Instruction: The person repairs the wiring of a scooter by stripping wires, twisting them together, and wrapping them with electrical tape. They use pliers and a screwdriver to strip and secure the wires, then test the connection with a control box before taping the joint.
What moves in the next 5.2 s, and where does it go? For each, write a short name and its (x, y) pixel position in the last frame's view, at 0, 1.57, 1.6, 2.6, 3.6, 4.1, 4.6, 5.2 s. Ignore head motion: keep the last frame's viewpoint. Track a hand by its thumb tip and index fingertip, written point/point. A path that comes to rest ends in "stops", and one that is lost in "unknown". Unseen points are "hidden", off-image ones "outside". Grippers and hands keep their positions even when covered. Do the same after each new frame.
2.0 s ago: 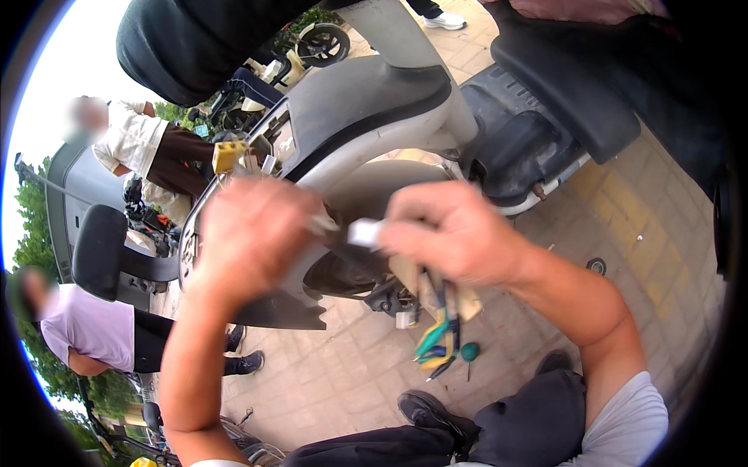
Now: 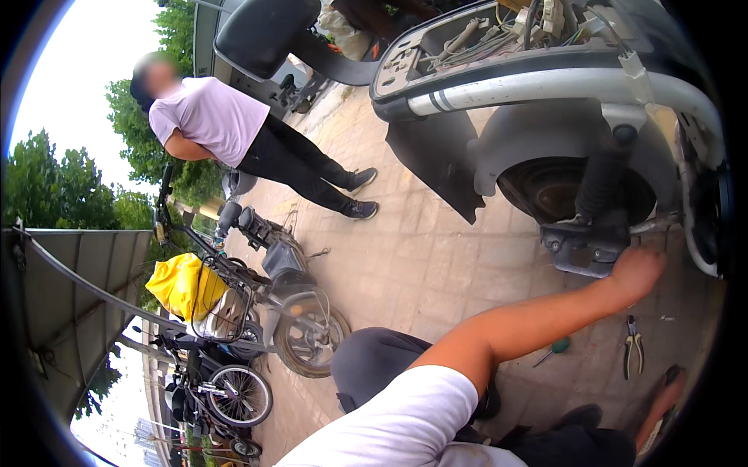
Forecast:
roll of black electrical tape: hidden (666, 288) (666, 286) (669, 271) (671, 271) (672, 270) (675, 274) (670, 268)
left hand: (650, 272)/(653, 265) (626, 257)/(626, 251) (632, 252)/(632, 244) (633, 240)/(638, 234) (635, 240)/(629, 237) (631, 236)/(632, 234) (625, 251)/(636, 245) (626, 258)/(642, 230)
right hand: (672, 381)/(686, 370) (640, 301)/(640, 288) (640, 296)/(640, 283) (636, 271)/(634, 268) (645, 269)/(636, 261) (645, 272)/(638, 262) (644, 279)/(642, 263) (646, 281)/(648, 267)

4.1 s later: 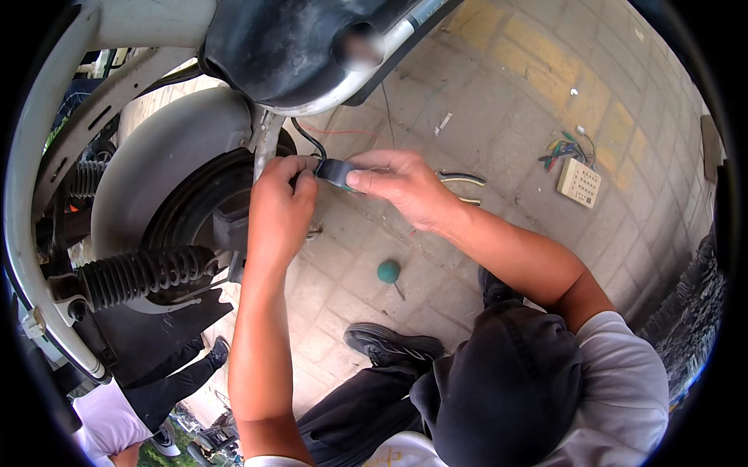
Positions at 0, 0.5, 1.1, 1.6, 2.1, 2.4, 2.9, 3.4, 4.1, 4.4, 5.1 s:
roll of black electrical tape: (338, 174) (339, 180) (337, 174) (328, 175) (318, 177) (309, 164) (477, 189) (529, 185) (583, 181) stops
black scooter cable: (320, 148) (318, 149) (327, 142) (321, 139) (316, 136) (309, 137) (326, 146) (315, 159) (313, 158) (316, 156) (308, 159)
left hand: (306, 173)/(309, 165) (314, 193)/(320, 170) (330, 187)/(311, 149) (348, 165)/(318, 140) (338, 168)/(323, 144) (327, 166)/(314, 147) (320, 167)/(292, 149) (320, 178)/(284, 173) (312, 183)/(307, 173) (313, 177)/(311, 175) (314, 178)/(301, 170)
right hand: (352, 179)/(344, 173) (358, 187)/(344, 172) (366, 180)/(360, 159) (371, 185)/(342, 147) (361, 180)/(359, 155) (356, 171)/(350, 151) (467, 214)/(476, 189) (530, 180)/(544, 162) (322, 168)/(317, 169) stops

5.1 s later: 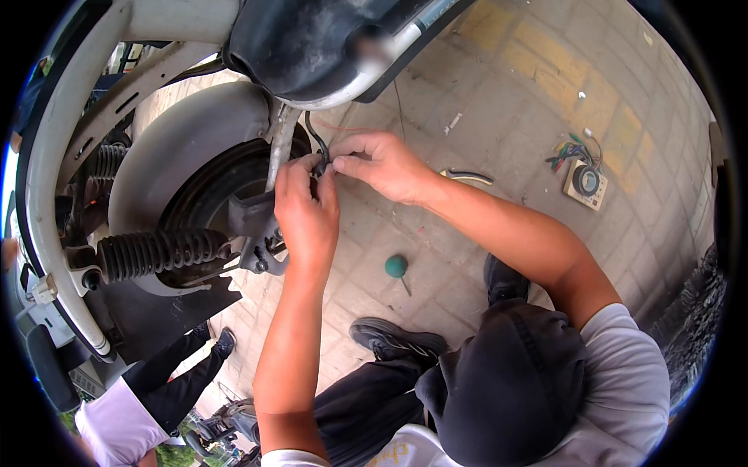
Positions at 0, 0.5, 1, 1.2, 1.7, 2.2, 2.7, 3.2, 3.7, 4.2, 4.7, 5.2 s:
black scooter cable: (324, 151) (329, 149) (326, 150) (324, 148) (323, 150) (323, 150) (316, 153) (318, 164) (325, 156) (323, 174) (324, 175) (329, 166)
left hand: (329, 169)/(316, 161) (325, 165)/(313, 158) (322, 168)/(315, 171) (316, 173)/(306, 175) (317, 170)/(312, 161) (328, 182)/(321, 183) (311, 173)/(306, 168) (329, 176)/(321, 174) (345, 182)/(341, 175) (339, 168)/(345, 159) (337, 166)/(348, 164) (336, 160)/(346, 168)
right hand: (338, 163)/(331, 162) (339, 167)/(329, 160) (330, 164)/(326, 162) (330, 164)/(327, 163) (330, 161)/(327, 160) (335, 161)/(331, 155) (331, 168)/(324, 156) (345, 163)/(341, 162) (351, 161)/(335, 142) (352, 163)/(348, 156) (348, 162)/(353, 155) (347, 151)/(354, 166)

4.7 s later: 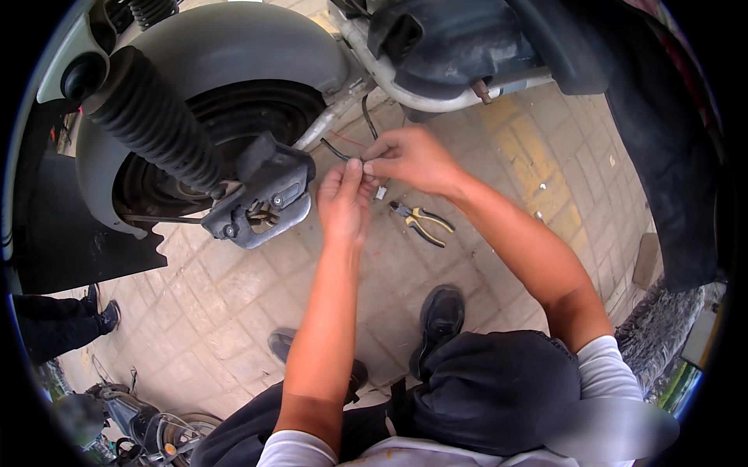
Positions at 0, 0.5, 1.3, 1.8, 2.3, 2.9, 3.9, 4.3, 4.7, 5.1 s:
roll of black electrical tape: (531, 249) (531, 249) (531, 249) (531, 249) (528, 251) (421, 219) (424, 232) (430, 225) (396, 224) (353, 168)
black scooter cable: (361, 160) (377, 153) (370, 158) (386, 155) (365, 158) (365, 161) (365, 161) (365, 161) (365, 161) (367, 155)
left hand: (351, 161)/(361, 164) (358, 155)/(363, 166) (332, 161)/(341, 168) (329, 159)/(339, 162) (324, 170)/(339, 163) (408, 235)/(405, 214) (398, 230)/(398, 230) (407, 225)/(405, 217) (365, 212)/(369, 219) (318, 151)/(320, 140)
right hand: (370, 162)/(369, 158) (371, 152)/(369, 168) (356, 159)/(360, 171) (357, 165)/(355, 174) (522, 265)/(540, 235) (427, 240)/(427, 206) (428, 241)/(426, 229) (427, 236)/(429, 220) (404, 232)/(399, 221) (350, 183)/(353, 181)

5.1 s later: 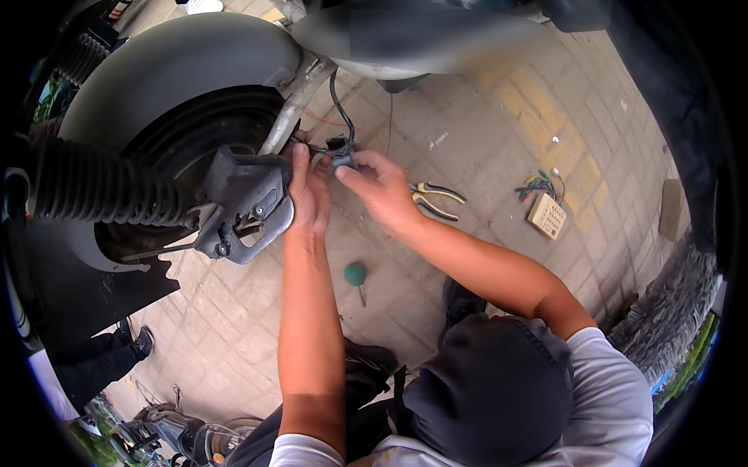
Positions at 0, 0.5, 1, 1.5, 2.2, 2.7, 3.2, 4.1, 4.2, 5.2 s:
roll of black electrical tape: (341, 155) (326, 161) (319, 177) (326, 127) (330, 157) (333, 165) (324, 121) (337, 149) (338, 148) (333, 133)
black scooter cable: (348, 140) (347, 146) (345, 149) (340, 152) (348, 147) (349, 139) (341, 142) (351, 139) (352, 139) (335, 101)
left hand: (298, 146)/(300, 133) (302, 143)/(304, 133) (305, 145)/(306, 136) (306, 148)/(296, 141) (321, 143)/(312, 136) (302, 146)/(311, 153) (320, 136)/(317, 134) (320, 142)/(321, 146) stops
right hand: (340, 172)/(344, 168) (321, 180)/(330, 172) (316, 199)/(316, 183) (336, 118)/(352, 138) (325, 180)/(332, 163) (336, 180)/(332, 179) (326, 110)/(358, 126) (338, 171)/(343, 148) (338, 171)/(343, 149) (335, 115)/(357, 117)

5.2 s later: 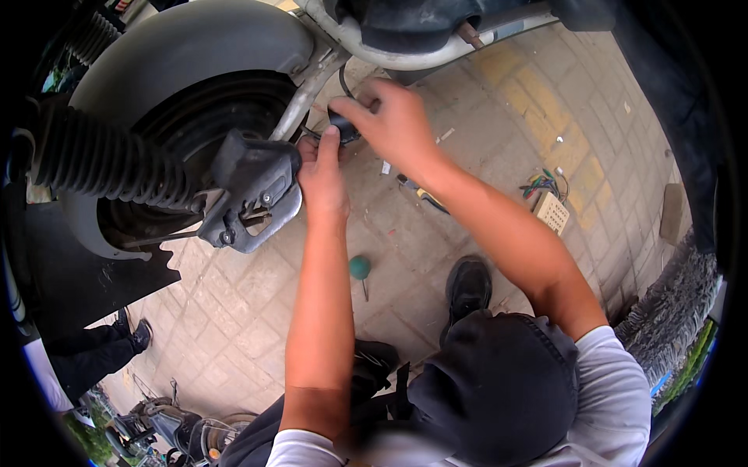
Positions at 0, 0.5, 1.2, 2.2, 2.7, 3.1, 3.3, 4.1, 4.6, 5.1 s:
roll of black electrical tape: (342, 124) (362, 154) (331, 116) (357, 138) (339, 104) (373, 132) (384, 129) (356, 121) (375, 131) (343, 127)
black scooter cable: (346, 91) (357, 134) (344, 85) (349, 114) (349, 78) (360, 124) (356, 131) (356, 132) (348, 115) (356, 114)
left hand: (326, 131)/(330, 136) (335, 131)/(333, 140) (327, 139)/(333, 130) (336, 140)/(333, 143) (336, 127)/(342, 136) (341, 128)/(348, 135) (342, 136)/(342, 141) (335, 124)/(342, 128) (343, 142)/(340, 141) (329, 138)/(338, 132)
right hand: (345, 106)/(367, 109) (367, 161)/(371, 152) (339, 123)/(354, 115) (367, 143)/(363, 145) (342, 112)/(354, 106) (372, 151)/(370, 134) (379, 145)/(385, 134) (366, 132)/(368, 110) (371, 148)/(382, 126) (339, 126)/(362, 101)

